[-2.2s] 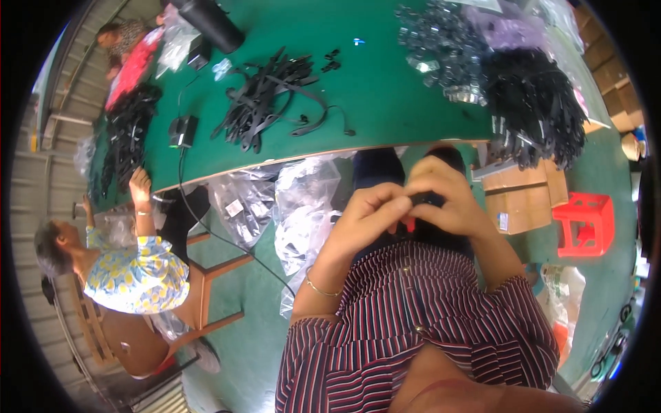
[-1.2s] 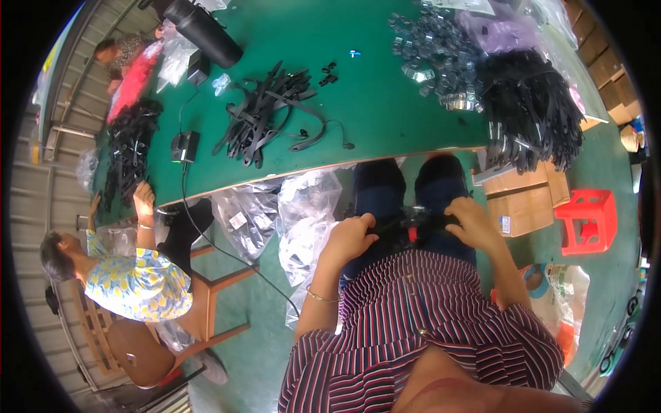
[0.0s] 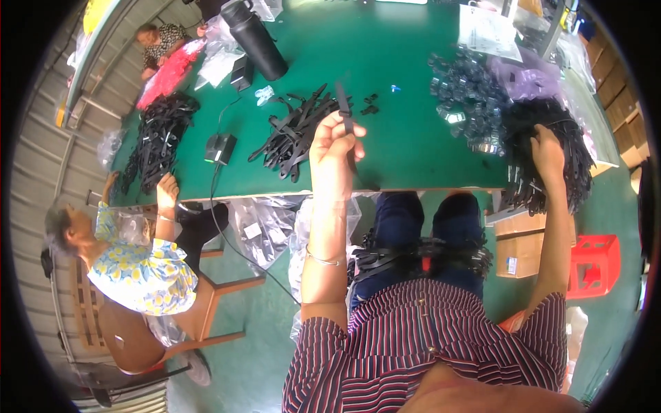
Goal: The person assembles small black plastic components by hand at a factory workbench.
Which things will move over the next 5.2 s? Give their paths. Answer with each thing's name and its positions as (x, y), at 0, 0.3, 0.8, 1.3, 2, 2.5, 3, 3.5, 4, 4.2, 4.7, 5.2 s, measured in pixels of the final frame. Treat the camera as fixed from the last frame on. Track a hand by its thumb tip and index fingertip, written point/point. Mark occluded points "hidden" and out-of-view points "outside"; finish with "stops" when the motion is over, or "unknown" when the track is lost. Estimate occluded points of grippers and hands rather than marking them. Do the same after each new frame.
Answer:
black rubber strap: (348, 129) (357, 138) (397, 148) (428, 173) (448, 173) (481, 170) hidden hidden hidden hidden hidden hidden
black rubber strap: hidden hidden hidden hidden (588, 139) (520, 204) (507, 211) (474, 214) (471, 219) (468, 225) (457, 230) (449, 234)
clear plastic buckle: hidden hidden hidden hidden hidden (487, 146) (469, 155) (452, 222) (450, 232) (446, 234) (443, 232) (432, 241)
left hand: (353, 135)/(347, 112) (358, 142)/(360, 126) (394, 157)/(399, 142) (423, 168)/(430, 160) (447, 171)/(457, 172) (487, 169)/(491, 161) (464, 161)/(465, 160) (443, 211)/(451, 219) (445, 223)/(450, 230) (441, 224)/(442, 225) (434, 228)/(436, 224) (427, 232)/(427, 238)
right hand: (537, 140)/(539, 128) (531, 137)/(535, 125) (539, 131)/(539, 125) (545, 133)/(542, 124) (586, 134)/(574, 131) (526, 194)/(516, 194) (510, 206)/(498, 209) (466, 220)/(462, 220) (459, 228)/(458, 230) (456, 231)/(459, 228) (457, 231)/(455, 233) (439, 245)/(440, 235)

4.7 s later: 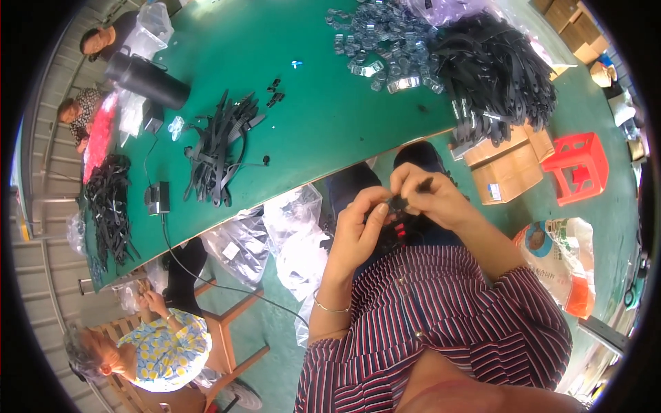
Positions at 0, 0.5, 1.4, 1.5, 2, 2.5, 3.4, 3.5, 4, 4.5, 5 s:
black rubber strap: (411, 196) (402, 206) (401, 209) (401, 210) (414, 218) (406, 203) (397, 194) (393, 199) (394, 210) (396, 212) (389, 208)
clear plastic buckle: (396, 204) (384, 220) (388, 225) (389, 226) (391, 228) (359, 205) (372, 198) (378, 201) (387, 207) (385, 214) (378, 213)
left hand: (383, 202)/(385, 196) (374, 214)/(378, 218) (394, 220)/(385, 206) (401, 223)/(391, 215) (379, 218)/(397, 227) (351, 202)/(347, 191) (370, 203)/(380, 202) (366, 204)/(382, 207) (374, 209)/(384, 220) (379, 213)/(380, 211) (372, 212)/(372, 213)
right hand: (410, 200)/(409, 201) (394, 222)/(392, 210) (400, 205)/(403, 212) (396, 211)/(402, 217) (408, 214)/(409, 226) (400, 208)/(399, 200) (403, 196)/(398, 199) (401, 195)/(396, 200) (394, 200)/(394, 208) (409, 213)/(408, 212) (391, 219)/(384, 204)

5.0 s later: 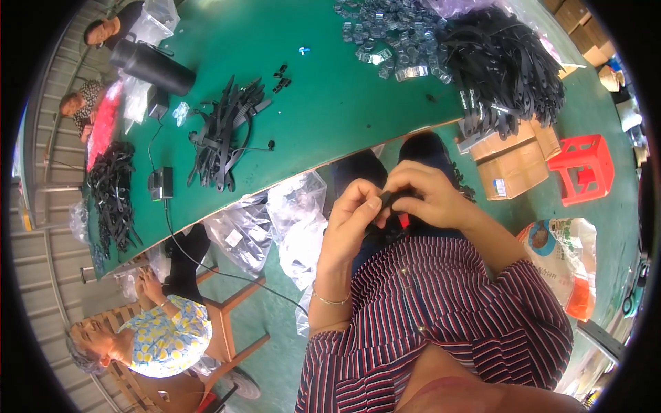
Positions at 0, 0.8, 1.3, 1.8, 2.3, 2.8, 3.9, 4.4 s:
black rubber strap: (396, 196) (395, 193) (401, 223) (410, 207) (411, 199) (399, 212) hidden hidden
clear plastic buckle: (384, 201) (373, 199) (380, 202) (387, 205) (394, 207) (399, 210) hidden hidden
black rubber strap: hidden hidden hidden hidden hidden hidden (223, 132) (221, 107)
black rubber strap: hidden hidden hidden hidden hidden hidden (527, 19) (401, 107)
left hand: (378, 199)/(378, 200) (389, 203)/(378, 193) (396, 225)/(397, 232) (391, 207)/(401, 210) (390, 216)/(396, 211) (358, 235)/(355, 225) (234, 137)/(225, 139) (217, 105)/(214, 107)
right hand: (397, 207)/(390, 192) (401, 193)/(401, 184) (412, 219)/(423, 228) (402, 214)/(399, 194) (419, 208)/(414, 189) (440, 210)/(439, 198) (521, 0)/(513, 2) (389, 89)/(380, 106)

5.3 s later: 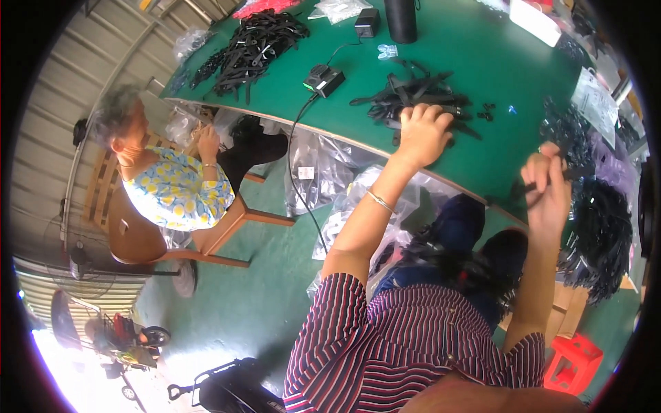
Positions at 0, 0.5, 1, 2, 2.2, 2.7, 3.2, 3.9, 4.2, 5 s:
black rubber strap: (454, 124) (479, 130) (474, 123) stops
black rubber strap: (542, 183) (547, 254) (538, 267) (571, 249) (569, 247) (573, 241) (570, 248) (575, 243) (578, 240) (560, 271)
pile of clear plastic buckles: (566, 139) (566, 139) (574, 160) (554, 173) (553, 168) (553, 173) (536, 181) (545, 176) (546, 172) (543, 167)
left hand: (451, 133)/(453, 117) (477, 139)/(480, 127) (557, 160)/(561, 145) (587, 135)/(583, 127) (581, 141)/(578, 135) (569, 146)/(570, 138) (576, 132)/(573, 126) (559, 141)/(561, 138) (555, 147)/(559, 143) (537, 248)/(551, 223)
right hand: (560, 160)/(545, 148) (554, 239)/(538, 243) (534, 260)/(526, 263) (565, 237)/(562, 236) (563, 236)/(561, 234) (567, 231)/(564, 233) (563, 234)/(562, 235) (569, 230)/(566, 234) (575, 227)/(570, 230) (555, 260)/(546, 252)

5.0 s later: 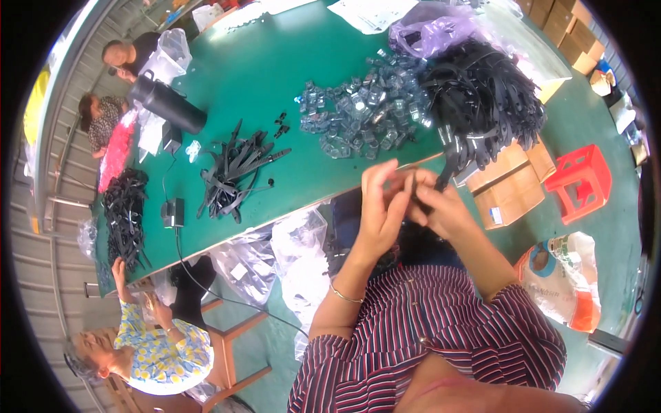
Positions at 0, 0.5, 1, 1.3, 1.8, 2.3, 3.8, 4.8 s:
black rubber strap: (438, 184) (421, 208) (409, 212) (408, 214) (402, 222) (386, 227) (395, 227) (417, 234)
clear plastic buckle: (397, 184) (390, 223) (379, 224) (378, 224) (387, 228) (376, 227) hidden (390, 244)
left hand: (398, 190)/(387, 160) (385, 216)/(393, 215) (363, 218)/(377, 222) (360, 218)/(377, 225) (376, 220)/(384, 226) (371, 221)/(372, 224) (380, 227)/(374, 224) (381, 243)/(387, 253)
right hand: (422, 183)/(407, 186) (399, 208)/(393, 212) (393, 219)/(391, 225) (391, 221)/(391, 229) (393, 222)/(389, 226) (383, 226)/(388, 220) (396, 217)/(387, 208) (409, 237)/(414, 248)

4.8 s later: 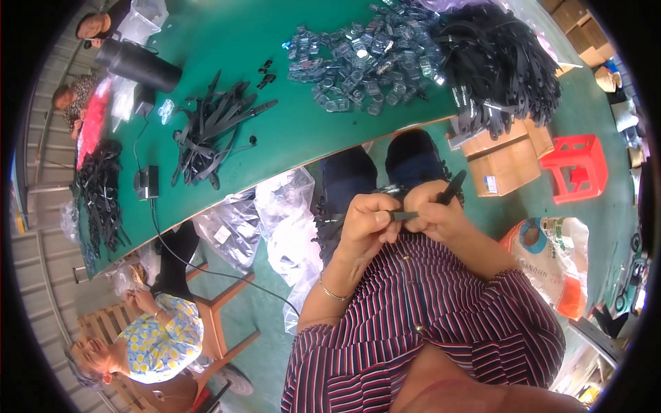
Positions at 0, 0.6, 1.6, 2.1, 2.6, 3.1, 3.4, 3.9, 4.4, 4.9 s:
black rubber strap: (429, 206) (417, 193) (412, 192) (403, 194) (409, 190) (401, 195) (393, 200) (398, 200) (401, 202) (389, 213)
clear plastic buckle: (397, 216) (393, 194) (386, 184) (390, 193) (389, 194) (382, 198) hidden hidden hidden hidden
left hand: (387, 215)/(393, 226) (389, 201)/(400, 211) (395, 195)/(392, 187) (380, 195)/(391, 202) (389, 196)/(390, 198) (386, 198)/(389, 188) (381, 199)/(382, 203) (383, 208)/(377, 209) (387, 203)/(382, 195) (397, 216)/(391, 217)
right hand: (420, 210)/(423, 221) (406, 207)/(402, 189) (407, 197)/(403, 189) (401, 185)/(398, 195) (405, 186)/(404, 184) (403, 193)/(400, 189) (397, 207)/(394, 192) (394, 211)/(391, 193) (392, 212)/(390, 191) (401, 207)/(411, 217)

